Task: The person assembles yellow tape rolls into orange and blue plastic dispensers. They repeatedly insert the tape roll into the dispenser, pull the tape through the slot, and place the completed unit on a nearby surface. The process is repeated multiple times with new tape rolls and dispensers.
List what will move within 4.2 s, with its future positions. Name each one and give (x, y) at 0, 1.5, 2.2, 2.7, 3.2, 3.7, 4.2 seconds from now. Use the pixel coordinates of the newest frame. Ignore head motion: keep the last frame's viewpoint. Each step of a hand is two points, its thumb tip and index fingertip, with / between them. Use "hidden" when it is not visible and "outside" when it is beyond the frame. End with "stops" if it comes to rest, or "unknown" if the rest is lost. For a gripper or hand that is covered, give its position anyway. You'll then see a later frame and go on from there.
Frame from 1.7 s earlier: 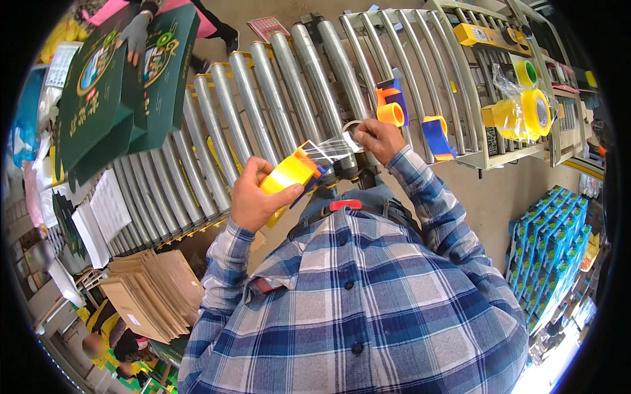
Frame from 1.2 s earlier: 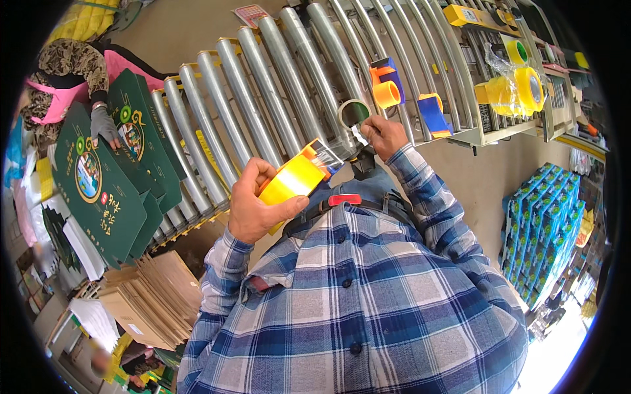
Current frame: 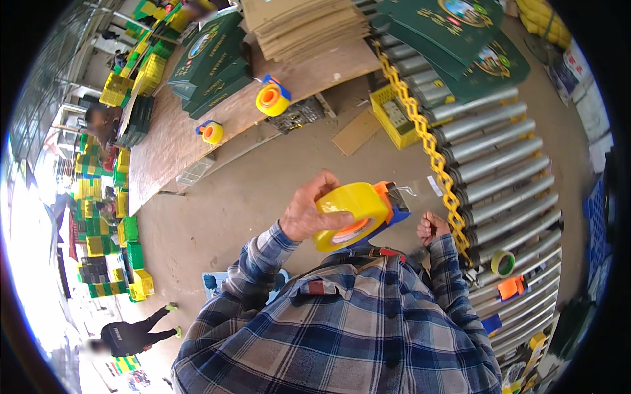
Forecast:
orange and blue dispenser with yellow tape: (357, 214) (226, 107) (234, 119) (230, 122) (230, 122) (230, 122) hidden
left hand: (351, 218)/(340, 191) (221, 112)/(225, 117) (237, 123)/(232, 127) (219, 138)/(211, 141) (226, 121)/(227, 121) (335, 169)/(338, 167) (479, 238)/(492, 223)
right hand: (431, 212)/(429, 218) (340, 169)/(341, 172) (328, 162)/(329, 165) (332, 169)/(333, 173) (332, 202)/(331, 206) (361, 294)/(356, 295) (371, 327)/(368, 326)

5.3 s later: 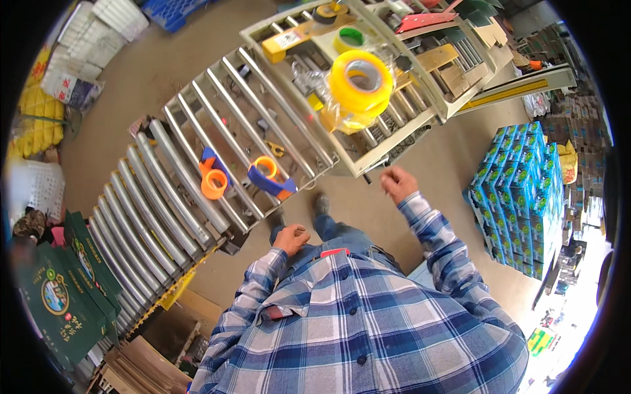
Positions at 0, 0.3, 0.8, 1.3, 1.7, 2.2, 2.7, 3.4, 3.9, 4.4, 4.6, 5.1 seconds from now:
yellow tape roll: (361, 79) (359, 77) (375, 49) (272, 161) (275, 148) (309, 174) (253, 187) (240, 208) (248, 207) (253, 208) (255, 206) (258, 201)
left hand: (307, 234)/(303, 228) (299, 204)/(293, 195) (269, 164)/(272, 153) (260, 178)/(264, 115) (266, 175)/(240, 131) (299, 209)/(287, 172) (255, 224)/(241, 184) (247, 237)/(238, 196) (260, 231)/(254, 193) (264, 228)/(258, 190) stops
right hand: (381, 179)/(382, 178) (356, 109)/(358, 91) (417, 29)/(396, 39) (284, 132)/(268, 123) (300, 193)/(295, 121) (328, 205)/(302, 166) (285, 221)/(257, 180) (266, 237)/(246, 204) (261, 223)/(278, 212) (266, 218)/(287, 207) (270, 215)/(291, 207) (272, 223)/(272, 196)

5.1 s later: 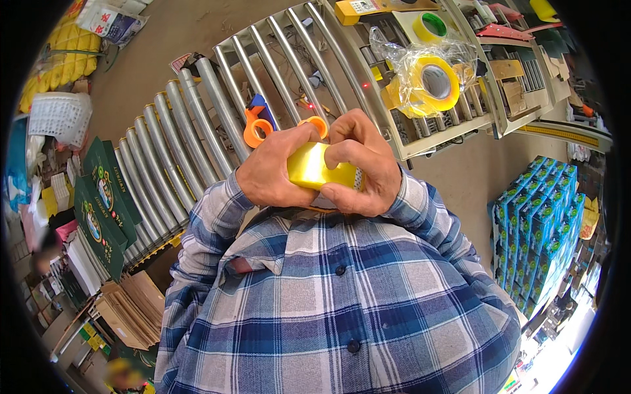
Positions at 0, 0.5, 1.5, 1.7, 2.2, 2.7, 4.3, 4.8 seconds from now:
yellow tape roll: (321, 169) (320, 171) (331, 178) (331, 183) (331, 190) (329, 190) (325, 173) (326, 166)
left hand: (318, 196)/(316, 152) (314, 195)/(317, 153) (319, 199)/(315, 160) (318, 203)/(314, 166) (323, 212)/(318, 173) (323, 210)/(314, 174) (316, 193)/(308, 157) (316, 188)/(309, 152)
right hand: (329, 195)/(335, 167) (328, 192)/(340, 170) (343, 179)/(325, 164) (343, 182)/(324, 169) (349, 188)/(326, 177) (342, 191)/(325, 177) (342, 175)/(321, 159) (341, 155)/(320, 154)

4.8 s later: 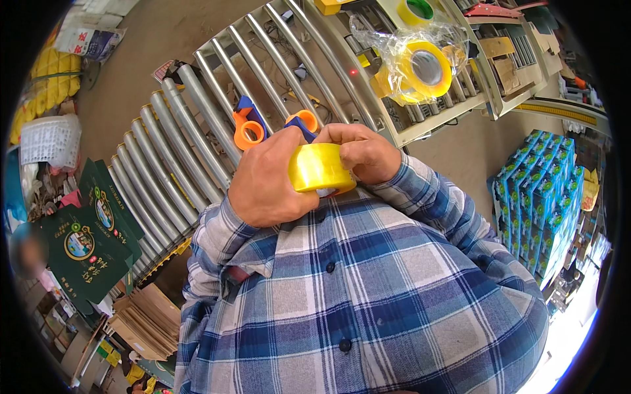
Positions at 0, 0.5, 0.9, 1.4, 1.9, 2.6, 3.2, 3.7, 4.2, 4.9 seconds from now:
left hand: (313, 192)/(302, 155) (316, 191)/(304, 155) (319, 192)/(308, 154) (318, 193)/(308, 154) (309, 186)/(301, 145) (305, 193)/(303, 150) (306, 192)/(306, 143) (308, 194)/(306, 148) (307, 190)/(305, 147) (308, 188)/(306, 139)
right hand: (335, 156)/(313, 155) (338, 158)/(317, 157) (337, 156)/(316, 152) (335, 156)/(316, 153) (338, 173)/(327, 132) (326, 184)/(347, 173) (330, 182)/(354, 165) (329, 184)/(351, 166) (329, 182)/(352, 167) (326, 180)/(332, 143)

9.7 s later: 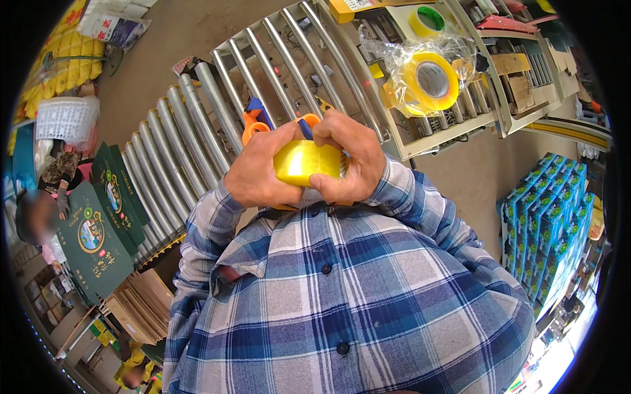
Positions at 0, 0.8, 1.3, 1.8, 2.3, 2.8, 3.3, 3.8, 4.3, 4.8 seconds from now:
yellow tape roll: (309, 166) (308, 184) (316, 190) (331, 203) (326, 203) (321, 189) (312, 176) (309, 172) (313, 174) (302, 164)
left hand: (301, 193)/(304, 149) (294, 209)/(302, 158) (301, 213)/(309, 167) (315, 221)/(321, 182) (312, 223)/(316, 185) (306, 209)/(309, 167) (297, 198)/(304, 154) (294, 194)/(301, 149) (298, 196)/(312, 149) (294, 185)/(291, 146)
right hand: (317, 183)/(325, 144) (336, 179)/(339, 167) (351, 177)/(342, 168) (347, 180)/(339, 176) (345, 179)/(337, 176) (333, 165)/(327, 165) (328, 161)/(320, 152) (332, 154)/(326, 142) (329, 150)/(318, 142) (324, 173)/(300, 143)

